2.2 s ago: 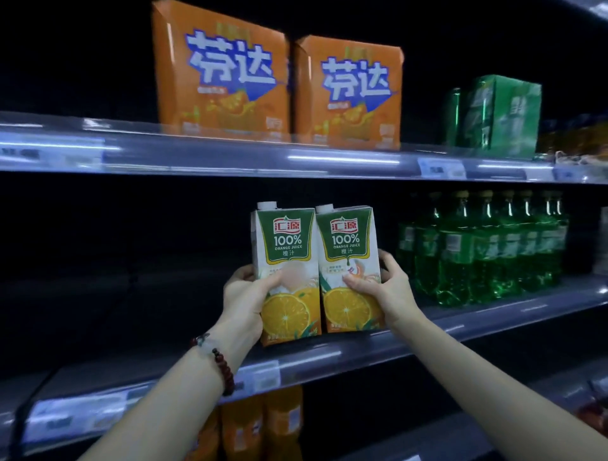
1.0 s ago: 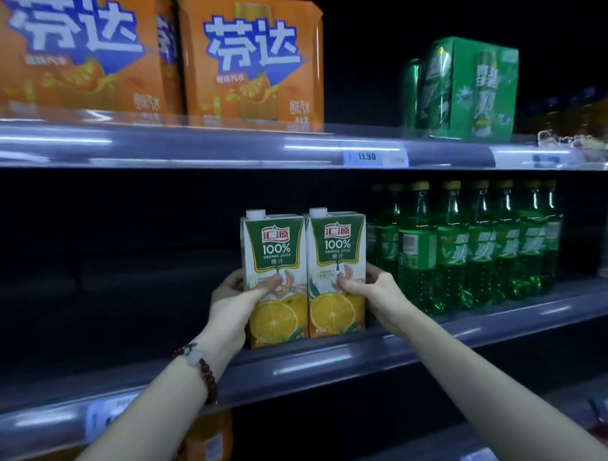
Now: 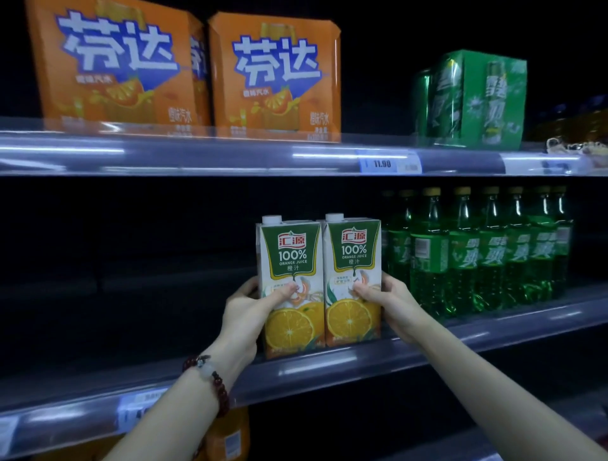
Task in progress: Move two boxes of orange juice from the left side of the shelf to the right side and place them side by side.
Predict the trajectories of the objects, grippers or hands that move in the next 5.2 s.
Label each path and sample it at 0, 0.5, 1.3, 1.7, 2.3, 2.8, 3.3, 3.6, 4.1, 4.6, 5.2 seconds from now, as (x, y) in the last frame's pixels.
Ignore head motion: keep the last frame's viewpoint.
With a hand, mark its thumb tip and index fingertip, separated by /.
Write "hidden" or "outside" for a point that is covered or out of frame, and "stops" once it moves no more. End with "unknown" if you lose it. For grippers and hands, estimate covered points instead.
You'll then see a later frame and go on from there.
left hand: (296, 289)/(281, 276) (294, 293)/(267, 300) outside outside unknown
right hand: (352, 289)/(351, 274) (353, 288)/(368, 292) outside outside outside outside outside outside outside outside outside

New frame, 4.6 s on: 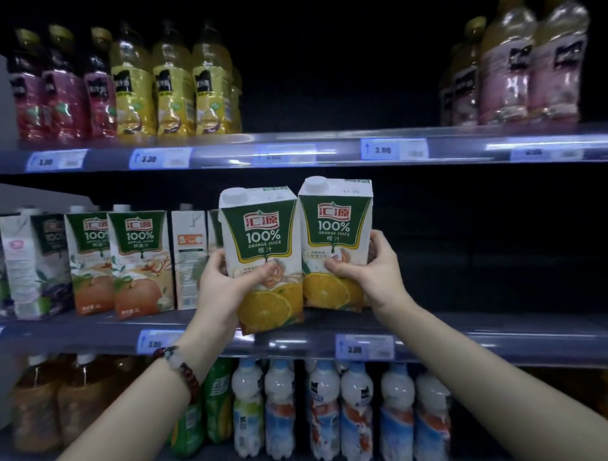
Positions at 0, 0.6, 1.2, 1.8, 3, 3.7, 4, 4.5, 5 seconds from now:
orange juice carton: (263, 259) (531, 273) outside outside outside outside outside stops
orange juice carton: (335, 245) (589, 264) outside outside outside outside outside outside outside
left hand: (277, 270)/(251, 247) (550, 282)/(491, 259) outside outside outside outside outside outside outside
right hand: (324, 266)/(347, 238) (579, 285)/(592, 255) outside outside outside outside outside outside outside

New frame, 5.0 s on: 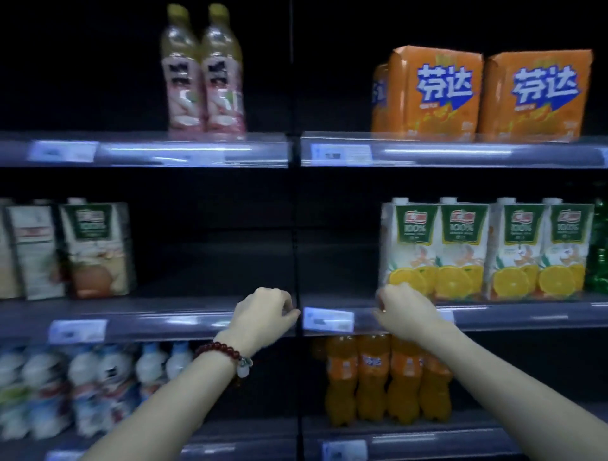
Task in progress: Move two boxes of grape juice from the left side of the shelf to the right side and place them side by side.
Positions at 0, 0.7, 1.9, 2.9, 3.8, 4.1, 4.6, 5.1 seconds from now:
left hand: (296, 306)/(288, 309) outside outside outside outside outside outside outside
right hand: (371, 306)/(381, 306) (75, 331)/(87, 336) outside outside outside outside outside outside

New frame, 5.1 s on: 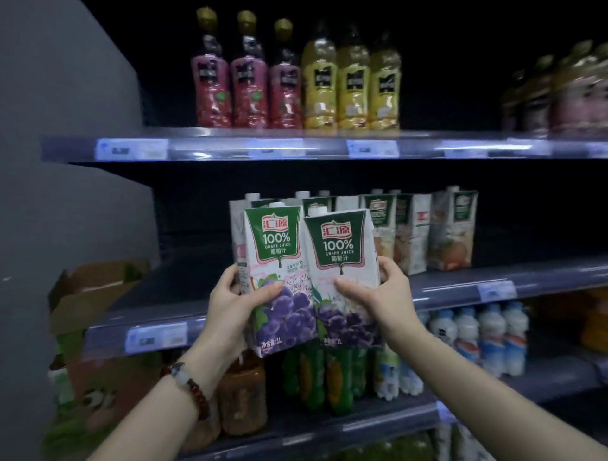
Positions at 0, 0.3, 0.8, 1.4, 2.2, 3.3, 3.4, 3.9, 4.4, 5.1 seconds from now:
grape juice carton: (279, 279) (423, 290) outside outside outside outside outside outside outside outside
grape juice carton: (344, 278) (506, 296) outside outside outside outside outside outside outside outside
left hand: (282, 293)/(265, 269) (434, 308)/(389, 272) outside/(575, 281) outside outside outside outside outside outside outside
right hand: (332, 287)/(358, 264) (496, 300)/(501, 282) outside outside outside outside outside outside outside outside

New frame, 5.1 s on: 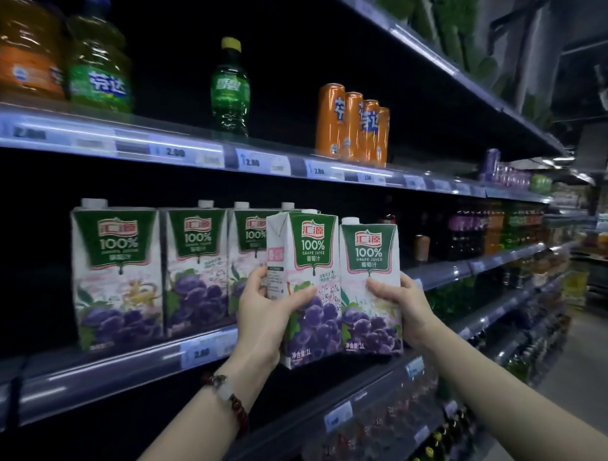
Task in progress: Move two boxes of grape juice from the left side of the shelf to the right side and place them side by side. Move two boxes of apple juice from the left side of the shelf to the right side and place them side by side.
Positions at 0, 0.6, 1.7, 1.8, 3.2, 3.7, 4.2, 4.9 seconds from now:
grape juice carton: (305, 288) (350, 260) (337, 248) stops
grape juice carton: (371, 288) (393, 255) (364, 245) stops
left hand: (318, 293)/(280, 266) (363, 263)/(331, 240) (345, 246)/(318, 229) (344, 246)/(319, 234) (331, 250)/(323, 254) (331, 250)/(322, 258) (328, 264)/(321, 270) (158, 394)/(140, 410)
right hand: (363, 293)/(367, 278) (389, 257)/(391, 247) (363, 246)/(363, 236) (364, 246)/(363, 237) (364, 249)/(362, 246) (364, 249)/(363, 251) (367, 258)/(378, 252) (234, 366)/(243, 355)

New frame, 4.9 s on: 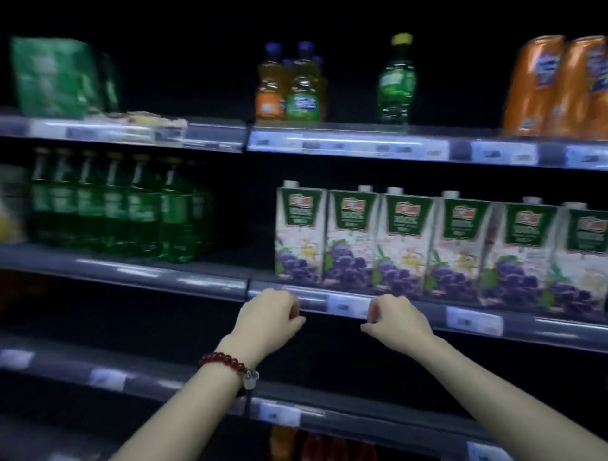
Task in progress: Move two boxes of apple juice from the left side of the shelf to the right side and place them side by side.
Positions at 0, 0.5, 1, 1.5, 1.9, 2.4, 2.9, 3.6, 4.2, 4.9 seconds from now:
left hand: (303, 312)/(293, 317) (21, 345)/(15, 353) outside outside outside outside outside outside outside outside
right hand: (363, 324)/(373, 320) (97, 339)/(110, 338) outside outside outside outside outside outside outside outside

